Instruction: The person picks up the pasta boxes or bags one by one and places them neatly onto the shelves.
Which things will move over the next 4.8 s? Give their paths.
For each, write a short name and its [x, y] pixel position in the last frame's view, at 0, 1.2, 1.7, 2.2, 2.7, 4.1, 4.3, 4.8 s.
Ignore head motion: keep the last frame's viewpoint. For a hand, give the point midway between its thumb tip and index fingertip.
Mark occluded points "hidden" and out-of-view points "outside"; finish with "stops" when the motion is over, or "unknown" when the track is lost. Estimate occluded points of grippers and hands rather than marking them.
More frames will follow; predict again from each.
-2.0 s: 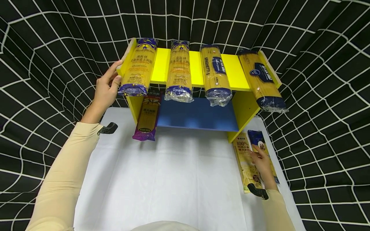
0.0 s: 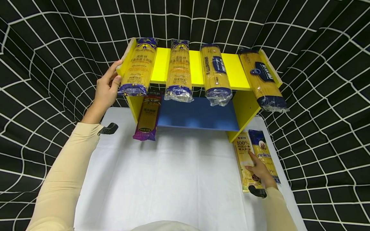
pale yellow pasta bag marked 100%: [246, 161] [244, 161] [249, 159] [273, 137] [305, 113] [227, 84] [209, 97] [185, 123]
right hand: [251, 158] [249, 158] [256, 157] [279, 139] [307, 123] [241, 108] [228, 115] [209, 131]

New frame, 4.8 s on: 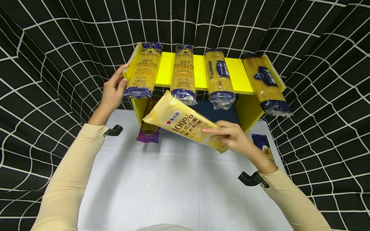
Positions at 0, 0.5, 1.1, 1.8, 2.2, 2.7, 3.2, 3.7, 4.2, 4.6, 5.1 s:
pale yellow pasta bag marked 100%: [188, 126] [185, 135] [190, 131] [196, 130] [195, 135] [195, 138] [195, 133] [194, 132] [194, 133] [194, 132] [193, 130]
right hand: [212, 135] [205, 143] [203, 137] [202, 132] [201, 135] [200, 138] [199, 132] [199, 142] [197, 151] [197, 149] [199, 146]

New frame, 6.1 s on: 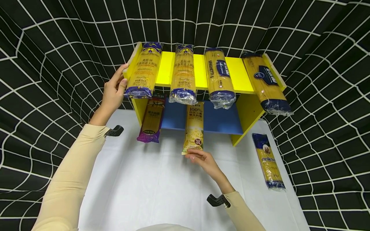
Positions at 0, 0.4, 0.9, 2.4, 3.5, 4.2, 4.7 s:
right hand: [193, 155] [194, 150] [198, 149] [279, 161] [276, 164] [272, 162] [271, 162]

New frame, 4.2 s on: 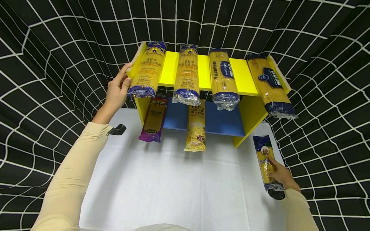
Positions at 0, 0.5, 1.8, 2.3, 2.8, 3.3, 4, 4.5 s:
blue and yellow Ankara spaghetti bag: [268, 162] [267, 162] [262, 160] [268, 157] [290, 138] [311, 123] [316, 113] [275, 111]
right hand: [274, 166] [272, 165] [267, 163] [273, 159] [293, 142] [312, 133] [312, 129] [276, 132]

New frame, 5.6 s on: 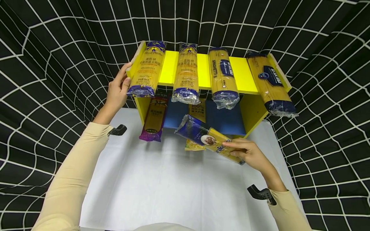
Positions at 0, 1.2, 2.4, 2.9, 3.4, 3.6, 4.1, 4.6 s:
blue and yellow Ankara spaghetti bag: [210, 141] [214, 138] [233, 136] [241, 133] [242, 132] [241, 132] [237, 136] [237, 136]
right hand: [231, 149] [228, 145] [240, 138] [249, 136] [250, 135] [249, 136] [246, 139] [247, 141]

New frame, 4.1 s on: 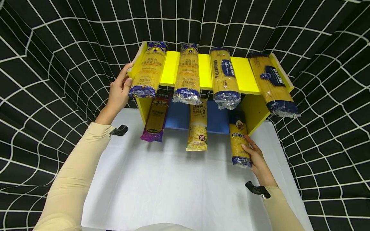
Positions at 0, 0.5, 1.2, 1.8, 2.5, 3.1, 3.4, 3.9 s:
blue and yellow Ankara spaghetti bag: [239, 136] [239, 136] [239, 133] [239, 132] [239, 129] stops
right hand: [248, 140] [249, 142] [252, 147] [251, 154] [250, 149] [253, 155] [239, 156] [239, 153]

